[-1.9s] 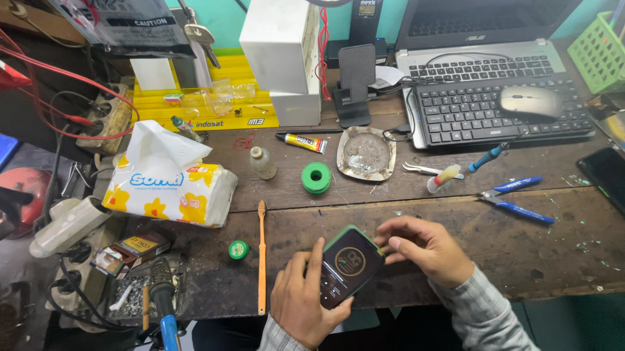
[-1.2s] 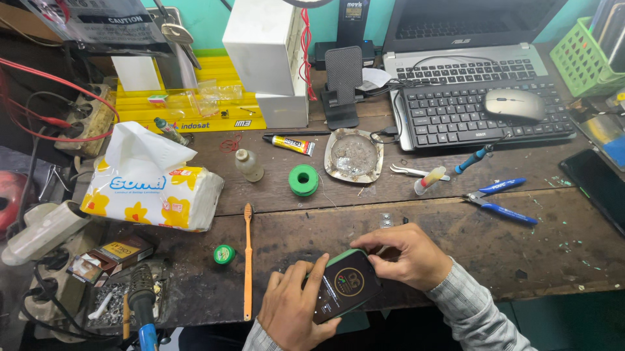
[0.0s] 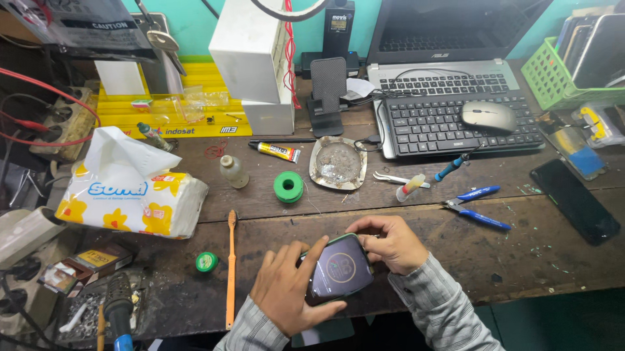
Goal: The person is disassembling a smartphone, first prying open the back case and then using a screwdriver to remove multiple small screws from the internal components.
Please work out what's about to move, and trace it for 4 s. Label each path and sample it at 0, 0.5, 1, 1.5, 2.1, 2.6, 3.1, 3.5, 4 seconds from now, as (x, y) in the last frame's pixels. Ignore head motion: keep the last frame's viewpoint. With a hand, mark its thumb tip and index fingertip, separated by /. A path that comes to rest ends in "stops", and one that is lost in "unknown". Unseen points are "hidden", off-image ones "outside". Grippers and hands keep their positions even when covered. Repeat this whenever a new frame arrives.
dark smartphone: (334, 272) (337, 259) (242, 240) (260, 250) (302, 266) (322, 249) (326, 249) (310, 259) (314, 263)
green phone case: (340, 240) (274, 261) (333, 257) (322, 259) stops
SIM ejector pin: hidden hidden hidden (385, 227) hidden hidden hidden hidden (372, 235)
left hand: (347, 304)/(326, 239) (360, 286)/(346, 229) (189, 241)/(215, 198) (207, 236)/(246, 201) (265, 228)/(279, 197) (336, 241)/(281, 211) (339, 254)/(272, 213) (318, 260)/(271, 207) (335, 251)/(278, 205)
right hand: (354, 238)/(349, 234) (359, 232)/(354, 228) (377, 239)/(369, 233) (407, 226)/(402, 219) (413, 221)/(411, 211) (367, 291)/(359, 287) (382, 280)/(375, 277) (359, 259)/(352, 261) (380, 233)/(378, 227)

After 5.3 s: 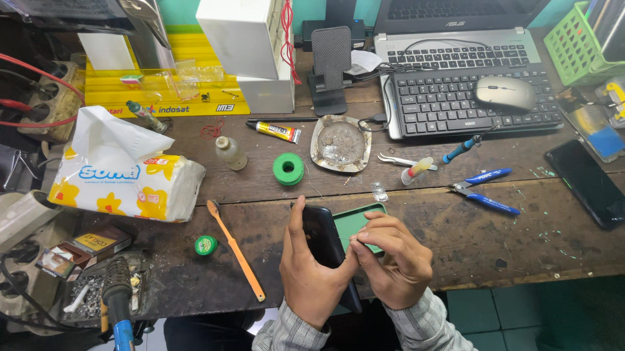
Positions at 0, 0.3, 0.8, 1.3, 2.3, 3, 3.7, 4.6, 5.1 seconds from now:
dark smartphone: (328, 250) (329, 249) (331, 247) (313, 258) (342, 230) (341, 233) (343, 232) (373, 221) (380, 219)
SIM ejector pin: (353, 238) (355, 238) (352, 232) (374, 225) (412, 214) stops
SIM card tray: hidden hidden hidden hidden hidden hidden (306, 222) (324, 234) (326, 233)
left hand: (357, 242)/(299, 197) (358, 243)/(300, 197) (362, 240)/(306, 196) (311, 231)/(296, 192) (302, 213)/(305, 207) (298, 215)/(300, 220) (300, 209)/(302, 213) (314, 229)/(313, 235) (323, 231)/(314, 232)
right hand: (353, 242)/(361, 239) (354, 242)/(362, 239) (353, 235)/(359, 232) (408, 218)/(411, 213) (401, 241)/(339, 212) (394, 250)/(342, 217) (394, 245)/(343, 216) (435, 235)/(372, 205) (441, 234)/(379, 200)

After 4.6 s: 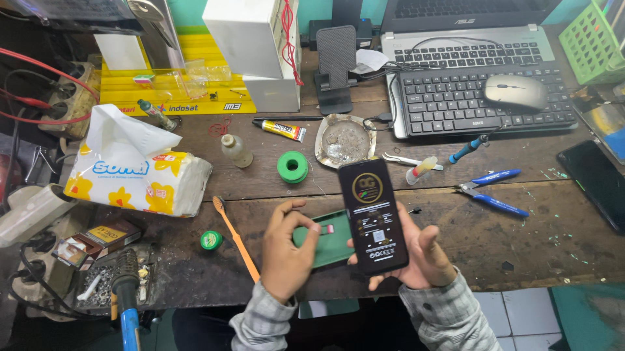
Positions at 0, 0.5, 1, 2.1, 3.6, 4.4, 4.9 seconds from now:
dark smartphone: (373, 217) (380, 216) (376, 217) (338, 242) (307, 238) (320, 244) (333, 255)
left hand: (316, 226)/(314, 231) (326, 227)/(316, 229) (352, 259)/(314, 229) (301, 257)/(272, 203) (335, 241)/(280, 200) (337, 239)/(305, 202) (359, 275)/(313, 213)
right hand: (434, 232)/(374, 202) (440, 231)/(381, 198) (441, 244)/(374, 198) (388, 248)/(339, 248) (345, 276)/(340, 278) (346, 250)/(339, 252) (358, 224)/(350, 222)

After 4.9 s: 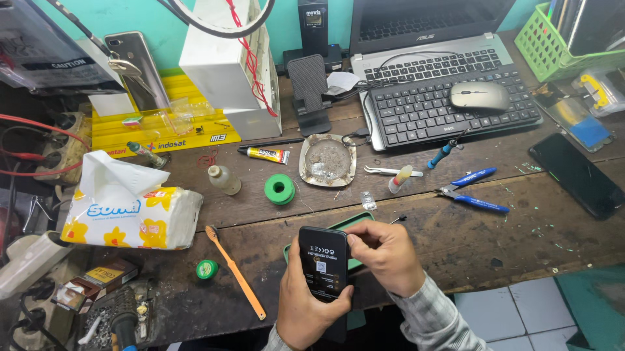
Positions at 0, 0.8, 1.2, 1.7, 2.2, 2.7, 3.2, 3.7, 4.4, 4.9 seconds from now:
dark smartphone: (324, 271) (331, 260) (314, 213) (287, 249) (294, 252) (304, 251) (306, 255) (312, 257) (331, 268) (333, 265)
left hand: (352, 288)/(302, 232) (336, 296)/(319, 220) (273, 237)/(208, 224) (286, 235)/(235, 226) (312, 243)/(247, 217) (337, 255)/(265, 206) (340, 285)/(263, 211) (342, 275)/(280, 210) (357, 285)/(314, 218) (351, 299)/(330, 221)
right hand: (345, 239)/(338, 237) (348, 239)/(333, 240) (359, 215)/(349, 207) (342, 270)/(327, 248) (348, 277)/(338, 274) (341, 269)/(331, 269) (336, 276)/(329, 274) (339, 272)/(332, 267) (345, 239)/(337, 226) (353, 236)/(350, 236)

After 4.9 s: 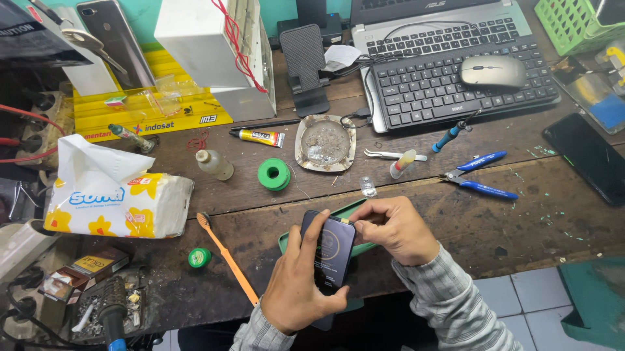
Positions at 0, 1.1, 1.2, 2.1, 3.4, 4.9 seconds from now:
dark smartphone: (328, 255) (335, 264) (335, 264) (289, 223) (288, 226) (285, 229)
left hand: (347, 291)/(325, 210) (335, 300)/(338, 221) (335, 299)/(335, 217) (267, 201)/(238, 197) (272, 208)/(233, 200) (264, 211)/(231, 206)
right hand: (350, 225)/(348, 225) (354, 239)/(351, 248) (353, 238)/(352, 247) (342, 237)/(335, 220) (344, 237)/(335, 226) (341, 242)/(335, 231)

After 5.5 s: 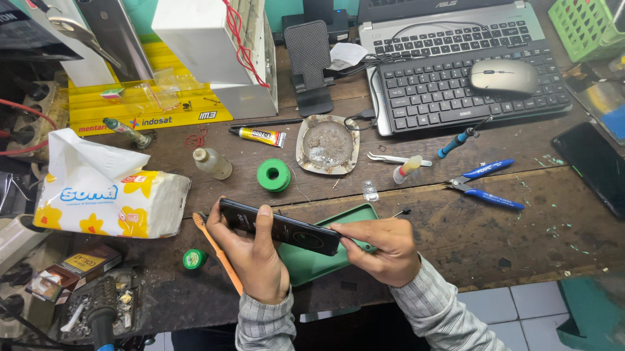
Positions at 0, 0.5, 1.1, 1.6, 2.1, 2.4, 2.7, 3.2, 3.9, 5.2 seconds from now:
dark smartphone: (281, 227) (281, 229) (286, 229) (288, 229) (283, 233) (289, 228) (293, 226) (293, 231) (282, 239) (230, 274)
dark phone back cover: hidden hidden hidden hidden hidden hidden (300, 217) (301, 215) (306, 206) (320, 242)
left hand: (261, 209)/(225, 201) (269, 212)/(226, 198) (283, 214)/(237, 189) (283, 215)/(239, 189) (273, 219)/(237, 193) (282, 220)/(244, 188) (289, 219)/(249, 180) (287, 216)/(252, 182) (272, 232)/(244, 199) (217, 269)/(186, 229)
right hand: (343, 239)/(336, 226) (340, 243)/(335, 237) (341, 249)/(329, 242) (339, 247)/(329, 240) (327, 251)/(318, 244) (318, 266)/(309, 235) (320, 257)/(309, 231) (325, 241)/(316, 223) (329, 234)/(315, 217) (350, 231)/(342, 206)

